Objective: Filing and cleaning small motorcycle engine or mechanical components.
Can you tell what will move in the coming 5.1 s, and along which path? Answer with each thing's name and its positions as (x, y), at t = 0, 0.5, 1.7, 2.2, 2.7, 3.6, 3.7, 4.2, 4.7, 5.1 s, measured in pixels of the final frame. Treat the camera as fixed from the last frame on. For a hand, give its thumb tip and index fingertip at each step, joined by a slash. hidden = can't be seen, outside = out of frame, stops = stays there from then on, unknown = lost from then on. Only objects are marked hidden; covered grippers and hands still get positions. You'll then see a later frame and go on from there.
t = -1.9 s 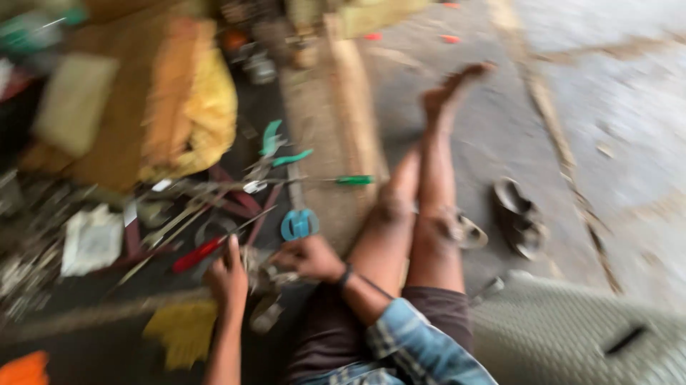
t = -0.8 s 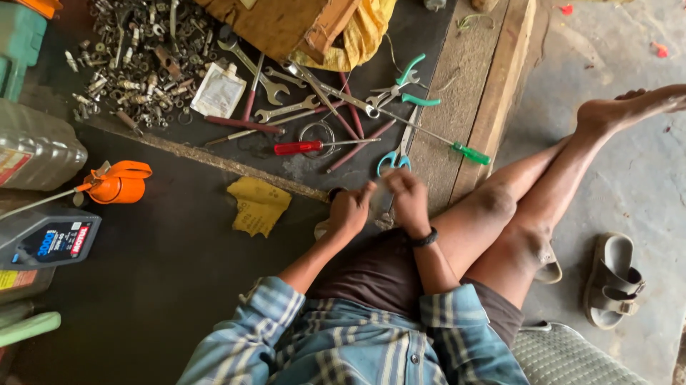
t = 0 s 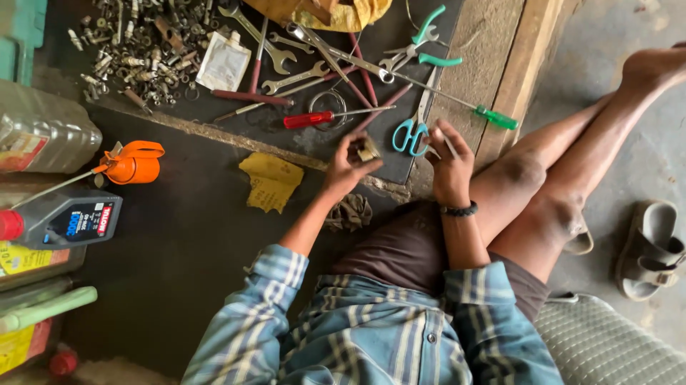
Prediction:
small metal piston: (366, 149) (378, 143) (378, 155) stops
flat grey filing strip: (447, 144) (429, 149) (439, 143) (441, 151) (440, 155) (429, 147) (439, 124) outside outside outside
folded Hero cardboard sheet: (295, 9) hidden outside hidden hidden outside outside outside outside outside
yellow woven sack: (343, 15) (343, 15) (343, 15) (343, 15) (343, 15) (343, 15) (343, 15) outside outside outside
left hand: (383, 161)/(373, 140) (393, 154)/(375, 127) (385, 22)/outside unknown
right hand: (439, 134)/(438, 122) (418, 146)/(418, 141) (432, 139)/(433, 134) (435, 146)/(433, 141) (437, 151)/(430, 147) (420, 147)/(418, 150) (422, 127)/(422, 132) outside outside outside

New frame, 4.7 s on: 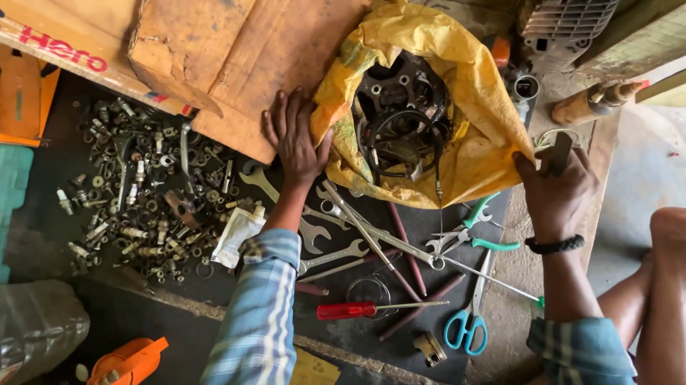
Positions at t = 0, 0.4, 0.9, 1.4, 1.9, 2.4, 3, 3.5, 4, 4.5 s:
flat grey filing strip: (558, 155) (570, 164) (513, 149) (522, 170) (531, 190) (540, 210) (550, 251) hidden hidden hidden
folded Hero cardboard sheet: (209, 64) (209, 63) (209, 67) (212, 71) (212, 75) (217, 77) (223, 111) (216, 130) stops
yellow woven sack: (418, 107) (413, 116) (413, 116) (414, 119) (412, 122) (420, 169) stops
thin piston ring: hidden hidden hidden hidden hidden (475, 198) (465, 253) hidden hidden hidden
left hand: (331, 124)/(309, 98) (331, 125)/(307, 98) (331, 128)/(307, 101) (331, 129)/(309, 102) (333, 130)/(309, 104) (334, 132)/(312, 106) (332, 128)/(307, 101) (320, 134)/(282, 107) (323, 136)/(289, 109) (323, 136)/(288, 109)
right hand: (524, 162)/(541, 170) (526, 159)/(544, 170) (503, 141)/(488, 133) (450, 135)/(461, 120) (444, 142)/(460, 128) (494, 208)/(516, 209) (498, 260)/(522, 256) (389, 368)/(382, 359) stops

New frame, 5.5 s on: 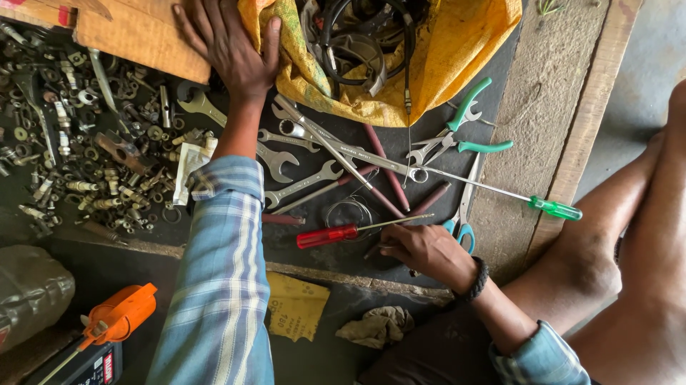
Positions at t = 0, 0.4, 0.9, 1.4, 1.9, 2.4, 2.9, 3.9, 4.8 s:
flat grey filing strip: hidden hidden hidden hidden hidden (353, 50) (368, 52) (400, 58) (400, 74)
folded Hero cardboard sheet: (129, 29) (128, 27) outside outside outside outside outside outside outside
yellow woven sack: (386, 56) (386, 56) (386, 56) (371, 13) (379, 1) outside stops
large dark sprocket: outside outside outside outside outside outside outside (400, 15) (404, 24)
coiled black cable: (368, 37) (368, 37) (368, 37) (373, 10) outside outside stops
left hand: (273, 19)/outside (274, 18)/outside (270, 13)/outside (269, 10)/outside (275, 10)/outside (274, 10)/outside (268, 10)/outside (252, 4)/outside (252, 7)/outside
right hand: (386, 252)/(389, 241) (386, 253)/(388, 240) (415, 122)/(437, 108) (403, 7)/(435, 11) outside (352, 53)/(359, 31) (311, 1)/outside (391, 61)/(400, 14) (391, 77)/(401, 25)

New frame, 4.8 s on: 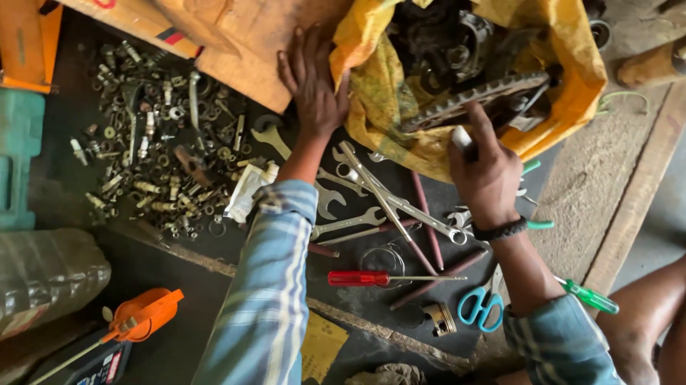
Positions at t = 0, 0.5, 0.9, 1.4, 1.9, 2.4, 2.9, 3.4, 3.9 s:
flat grey filing strip: (462, 139) (459, 127) (448, 123) (363, 264) (381, 263) stops
folded Hero cardboard sheet: (230, 32) (226, 39) (229, 35) (225, 39) (222, 36) (224, 22) (223, 30) (222, 29) (220, 20)
large dark sprocket: (475, 101) (470, 91) (444, 64) (444, 64) (435, 63) (448, 70) (462, 60) (475, 51) (463, 61)
right hand: (453, 140)/(473, 101) (450, 125)/(469, 87) (434, 128)/(456, 96) (372, 257)/(360, 248) (418, 47)/(414, 39) (408, 62)/(424, 6) (437, 55)/(477, 10) (409, 64)/(402, 49) (384, 188)/(394, 145)

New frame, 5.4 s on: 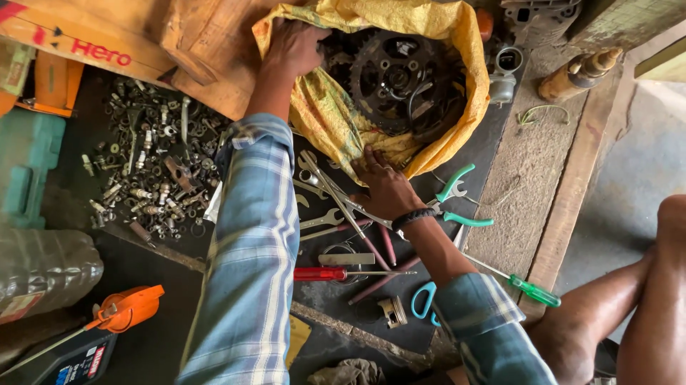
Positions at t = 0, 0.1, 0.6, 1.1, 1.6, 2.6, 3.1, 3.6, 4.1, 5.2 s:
folded Hero cardboard sheet: (171, 48) (170, 46) (181, 57) (183, 56) (183, 61) (192, 60) (274, 74) (271, 72) (297, 83) (297, 83)
yellow woven sack: (377, 88) (377, 89) (379, 91) (382, 92) (381, 92) (381, 89) (413, 89) stops
long thin coil spring: hidden hidden hidden hidden hidden hidden (368, 124) (383, 116) (404, 164) (377, 297)
left hand: (317, 58)/(325, 33) (318, 56)/(327, 29) (333, 67)/(336, 47) (336, 62)/(337, 42) (333, 60)/(325, 37) (331, 43)/(325, 43) (333, 111)/(341, 109) (332, 116)/(340, 110) (357, 179)/(369, 177) (350, 311)/(351, 297)
right hand: (351, 198)/(353, 158) (351, 198)/(353, 160) (353, 198)/(352, 160) (355, 199)/(352, 160) (354, 196)/(353, 159) (353, 195)/(352, 157) (353, 196)/(351, 156) (351, 194)/(350, 152) (351, 186)/(361, 167) (406, 298)/(402, 286)

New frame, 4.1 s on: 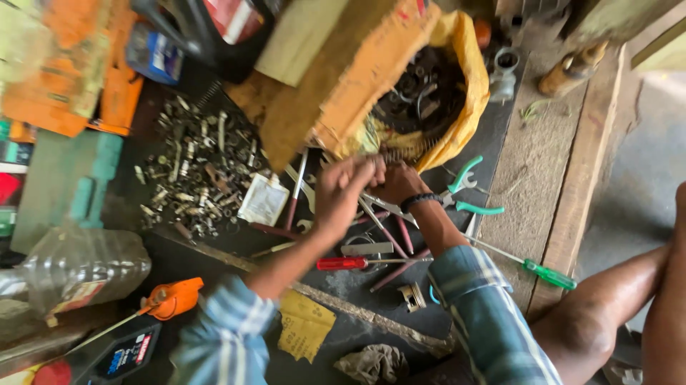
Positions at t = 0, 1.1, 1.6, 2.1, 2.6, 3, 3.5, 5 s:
dirty grey-beige rag: (371, 363) (371, 363) (371, 363) (371, 363) (371, 363) (371, 363) (371, 363) (395, 322)
long thin coil spring: (409, 152) (394, 283) (376, 299) (370, 297) (412, 302) (415, 298) (406, 296) hidden
left hand: (370, 166)/(380, 165) (369, 292)/(370, 281) (349, 301)/(345, 292) (342, 299)/(344, 289) (379, 302)/(378, 288) (395, 299)/(388, 286) (370, 285)/(372, 275) (389, 309)/(384, 305)
right hand: (368, 190)/(376, 174) (422, 285)/(418, 274) (464, 283)/(463, 272) (499, 278)/(486, 274) (466, 313)/(453, 293) (449, 311)/(442, 308) (451, 302)/(449, 303) (409, 349)/(410, 325)

